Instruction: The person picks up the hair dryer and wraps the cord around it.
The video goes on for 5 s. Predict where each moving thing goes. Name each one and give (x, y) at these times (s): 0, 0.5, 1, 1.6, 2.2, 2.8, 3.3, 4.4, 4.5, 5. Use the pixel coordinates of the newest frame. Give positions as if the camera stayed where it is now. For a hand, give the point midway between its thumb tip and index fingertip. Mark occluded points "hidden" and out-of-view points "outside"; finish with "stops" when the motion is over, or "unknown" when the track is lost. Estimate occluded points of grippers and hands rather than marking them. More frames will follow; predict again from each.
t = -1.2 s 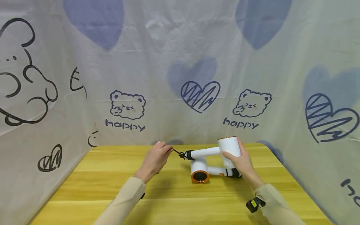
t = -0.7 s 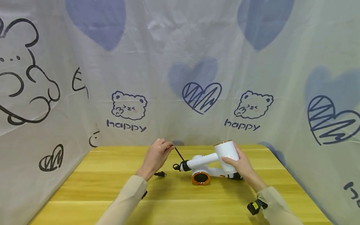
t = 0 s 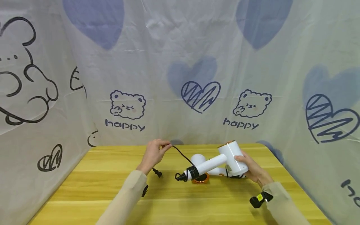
white hair dryer with black cord: (223, 159) (224, 148) (226, 143) (231, 141) (233, 141) (225, 148) (219, 158) (224, 146) stops
left hand: (172, 144) (176, 150) (185, 154) (185, 154) (173, 147) (165, 137) (169, 137) (179, 157) (180, 158) (189, 158)
right hand: (228, 150) (230, 146) (230, 141) (238, 136) (239, 136) (231, 139) (223, 146) (228, 143) stops

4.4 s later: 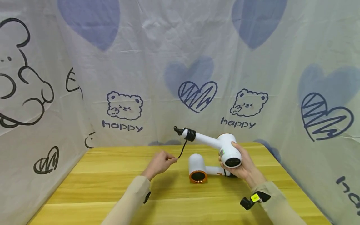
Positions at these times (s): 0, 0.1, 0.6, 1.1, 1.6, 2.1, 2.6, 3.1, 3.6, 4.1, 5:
white hair dryer with black cord: (221, 146) (222, 145) (222, 143) (223, 140) (218, 143) (217, 148) (216, 155) (218, 157) (220, 149) (218, 147) (208, 151)
left hand: (176, 157) (178, 158) (187, 157) (187, 153) (179, 144) (176, 145) (171, 146) (175, 149) (179, 156) (185, 159) (182, 144)
right hand: (225, 143) (225, 142) (226, 141) (231, 134) (225, 135) (222, 139) (221, 143) (222, 144) (226, 144) (225, 141) (216, 141)

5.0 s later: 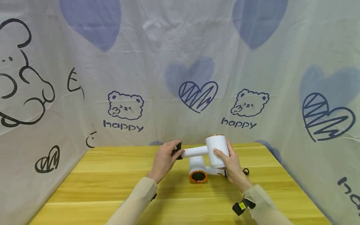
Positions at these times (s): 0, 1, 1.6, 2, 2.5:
white hair dryer with black cord: (209, 151) (189, 159) (177, 155) (170, 157) (165, 164)
left hand: (182, 144) (168, 164) (157, 157) (149, 158) (145, 164)
right hand: (217, 141) (195, 153) (184, 151) (175, 152) (171, 157)

